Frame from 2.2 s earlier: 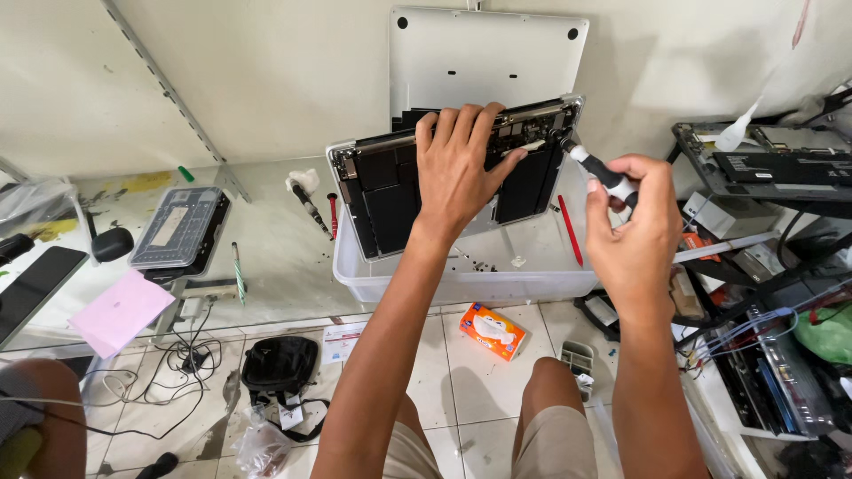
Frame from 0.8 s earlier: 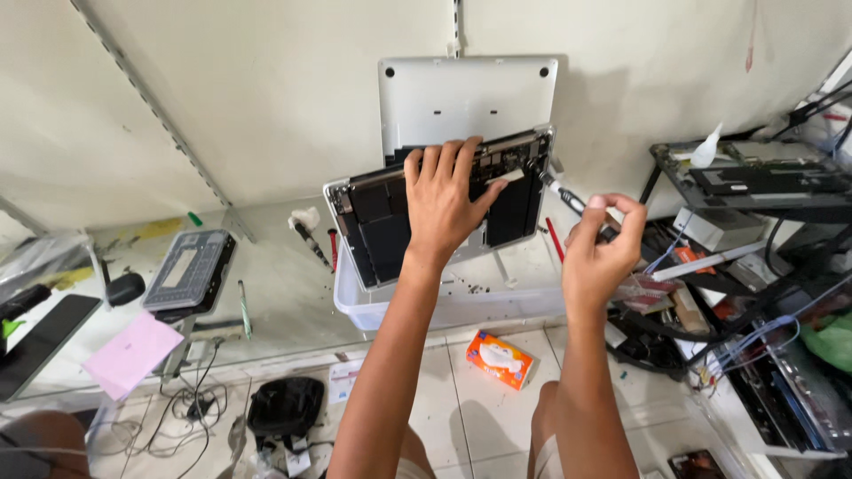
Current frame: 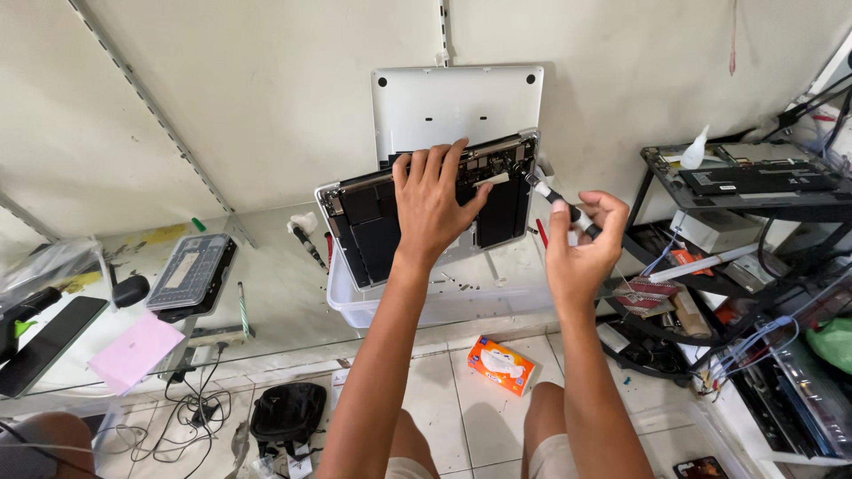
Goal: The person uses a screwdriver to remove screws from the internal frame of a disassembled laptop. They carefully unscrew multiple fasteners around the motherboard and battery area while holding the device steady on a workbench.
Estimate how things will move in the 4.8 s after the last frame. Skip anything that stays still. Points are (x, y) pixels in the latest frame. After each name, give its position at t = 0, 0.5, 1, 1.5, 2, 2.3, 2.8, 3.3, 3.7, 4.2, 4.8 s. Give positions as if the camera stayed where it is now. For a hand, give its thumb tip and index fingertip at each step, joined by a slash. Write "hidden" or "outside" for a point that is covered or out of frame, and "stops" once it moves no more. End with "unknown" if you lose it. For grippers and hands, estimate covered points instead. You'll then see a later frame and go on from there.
black and silver precision screwdriver: (556, 201) (560, 202) (546, 201) (501, 93) (485, 109) (485, 109) (499, 106) (569, 118) (505, 153) (519, 156) (591, 152)
strip of cream masking tape: (494, 180) (494, 177) (479, 184) (481, 183) (470, 185) (468, 186) (477, 184) (484, 181) (484, 186) (496, 191) (494, 183)
left hand: (487, 179)/(464, 141) (484, 174)/(464, 139) (471, 171)/(473, 166) (469, 166)/(463, 167) (287, 269)/(296, 271) (306, 294)/(313, 293) (381, 194)/(373, 172) (394, 200)/(377, 175) (400, 204)/(379, 180) (406, 207)/(379, 180) (409, 207)/(379, 179)
right hand: (565, 202)/(587, 195) (582, 213)/(596, 205) (569, 203)/(574, 195) (503, 138)/(499, 131) (489, 147)/(482, 144) (488, 147)/(486, 149) (505, 146)/(495, 144) (544, 150)/(540, 150) (494, 179)/(493, 192) (503, 190)/(507, 199) (555, 164)/(542, 149)

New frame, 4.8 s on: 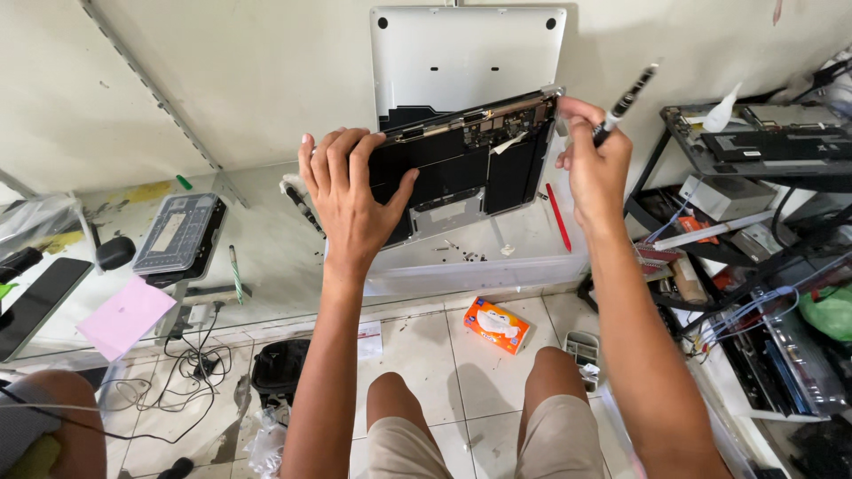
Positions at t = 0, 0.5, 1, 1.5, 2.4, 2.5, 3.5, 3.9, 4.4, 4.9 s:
black and silver precision screwdriver: (619, 109) (602, 117) (565, 104) (563, 100) (514, 145) (543, 140) (572, 152) (568, 128) (551, 134) (544, 131)
left hand: (412, 168)/(380, 135) (413, 160)/(380, 139) (414, 161)/(380, 140) (414, 161)/(380, 140) (387, 160)/(367, 140) (381, 159)/(367, 138) (319, 177)/(300, 140) (319, 181)/(299, 152) (344, 185)/(332, 155) (342, 174)/(333, 156)
right hand: (577, 122)/(563, 104) (571, 127)/(560, 98) (564, 120)/(554, 101) (558, 106)/(557, 93) (508, 111)/(502, 106) (521, 119)/(505, 113) (545, 136)/(554, 112) (542, 138)/(558, 114) (535, 143)/(561, 106) (530, 141)/(562, 105)

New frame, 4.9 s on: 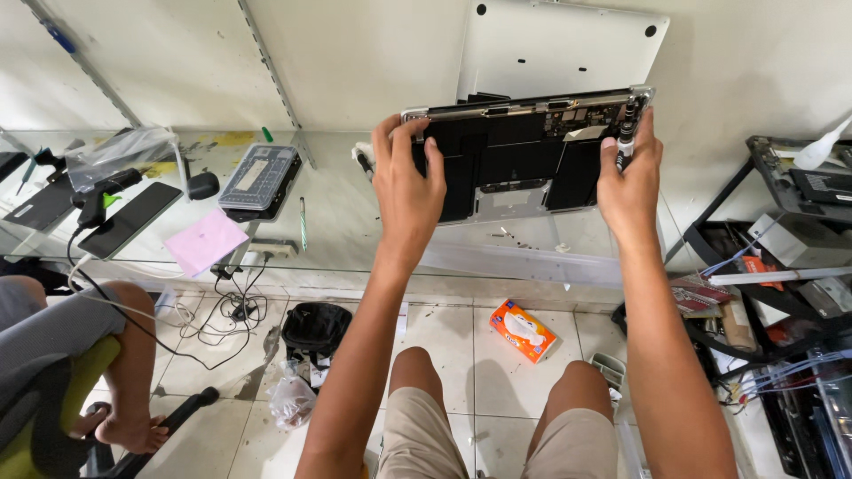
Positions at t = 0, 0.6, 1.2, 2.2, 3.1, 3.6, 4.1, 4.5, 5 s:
black and silver precision screwdriver: (627, 134) (627, 135) (624, 136) (556, 177) (552, 205) (552, 202) (545, 200) (629, 176) (512, 165)
strip of cream masking tape: (584, 133) (585, 133) (584, 133) (590, 145) (593, 151) (596, 154) (589, 167) (591, 167) (517, 177)
left hand: (429, 141)/(425, 123) (429, 136)/(425, 126) (428, 137)/(427, 127) (448, 144)/(427, 133) (448, 142)/(429, 128) (460, 142)/(432, 128) stops
right hand: (610, 142)/(651, 111) (611, 143)/(653, 110) (608, 145)/(651, 111) (587, 169)/(579, 160) (583, 192)/(584, 160) (584, 189)/(588, 164) (588, 193)/(584, 176) (596, 170)/(600, 166) (521, 180)/(519, 164)

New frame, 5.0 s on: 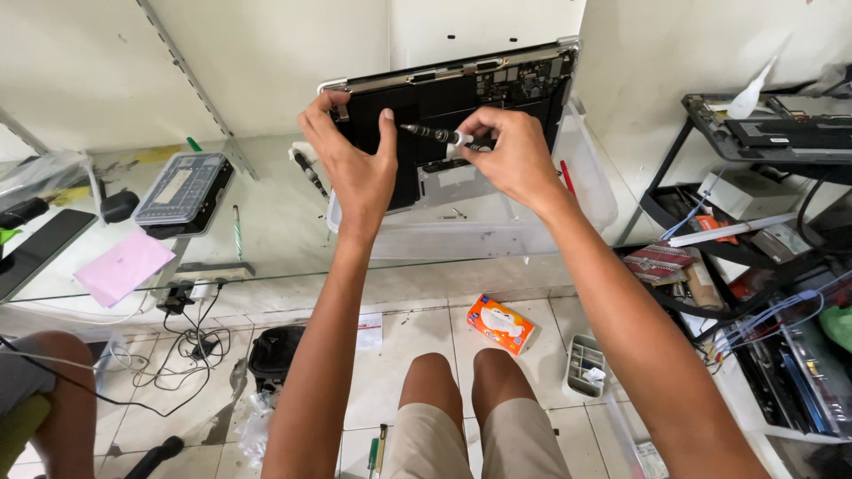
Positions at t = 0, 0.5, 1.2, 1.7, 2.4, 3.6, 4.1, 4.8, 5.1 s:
black and silver precision screwdriver: (450, 136) (434, 147) (620, 49) (612, 70) (622, 81) (619, 83) (618, 85) (626, 87) (610, 100)
strip of cream masking tape: (457, 148) (449, 131) (451, 139) stops
left hand: (382, 110)/(345, 95) (382, 118)/(346, 102) (380, 112)/(349, 101) (365, 91)/(341, 84) (375, 106)/(343, 82) (429, 72)/(429, 72) (444, 92)/(431, 75) (448, 99)/(431, 75) (451, 97)/(432, 75)
right hand: (462, 151)/(457, 134) (464, 151)/(453, 127) (598, 50)/(581, 75) (577, 85)/(571, 101) (577, 93)/(578, 121) (577, 91)/(577, 123) (576, 92)/(578, 124) (602, 93)/(586, 92) (586, 102)/(558, 97)

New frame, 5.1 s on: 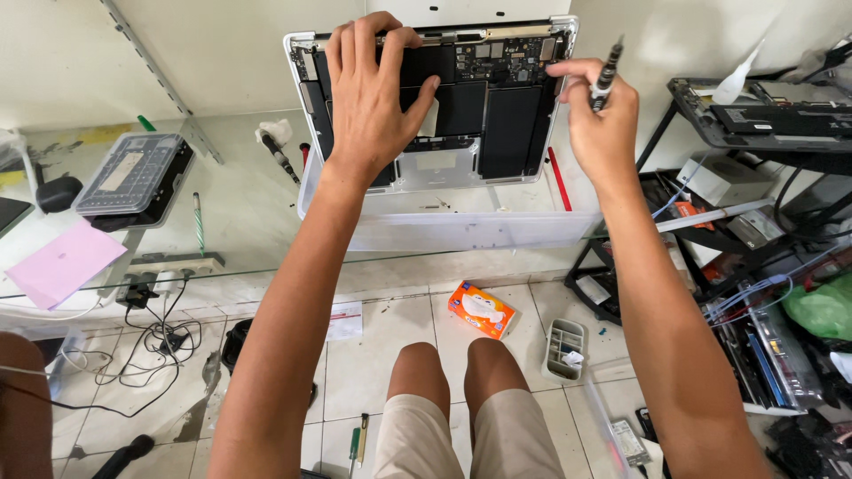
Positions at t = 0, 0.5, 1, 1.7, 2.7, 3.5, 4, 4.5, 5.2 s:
black and silver precision screwdriver: (604, 80) (605, 76) (588, 66) (590, 68) (606, 64) (613, 65) (589, 76) (579, 69) (610, 48)
right hand: (578, 81)/(549, 75) (584, 82)/(563, 66) (564, 75)/(584, 87) (564, 70)/(565, 78) (579, 74)/(570, 39) (580, 73)/(590, 42) (567, 76)/(561, 34) (564, 73)/(567, 44) (579, 64)/(583, 42)

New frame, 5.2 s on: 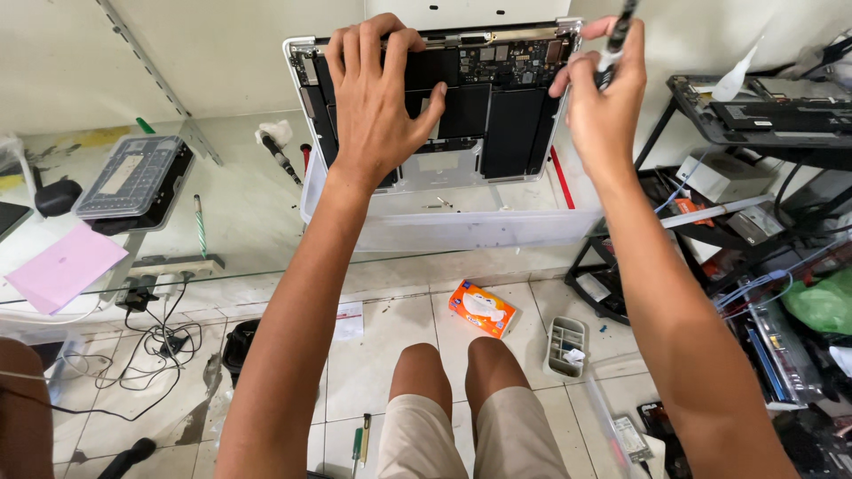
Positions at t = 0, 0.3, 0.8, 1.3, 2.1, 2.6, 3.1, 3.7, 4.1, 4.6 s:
black and silver precision screwdriver: (614, 47) (603, 52) (597, 57) (595, 56) (590, 66) (591, 65) (587, 60) (582, 59) (585, 57) (589, 59)
strip of cream masking tape: (434, 130) (433, 128) (434, 127) (434, 126) (425, 105) (426, 102) (429, 110) (429, 117) stops
left hand: (438, 80)/(416, 52) (436, 81)/(415, 52) (439, 85)/(415, 51) (437, 85)/(416, 49) (439, 78)/(420, 32) (442, 72)/(420, 29) (340, 46)/outside (339, 98)/(298, 76) (350, 99)/(302, 75) (332, 110)/(271, 58)
right hand: (582, 62)/(587, 40) (572, 68)/(575, 41) (569, 67)/(565, 74) (567, 66)/(565, 75) (567, 72)/(563, 76) (565, 72)/(561, 79) (569, 68)/(563, 78) stops

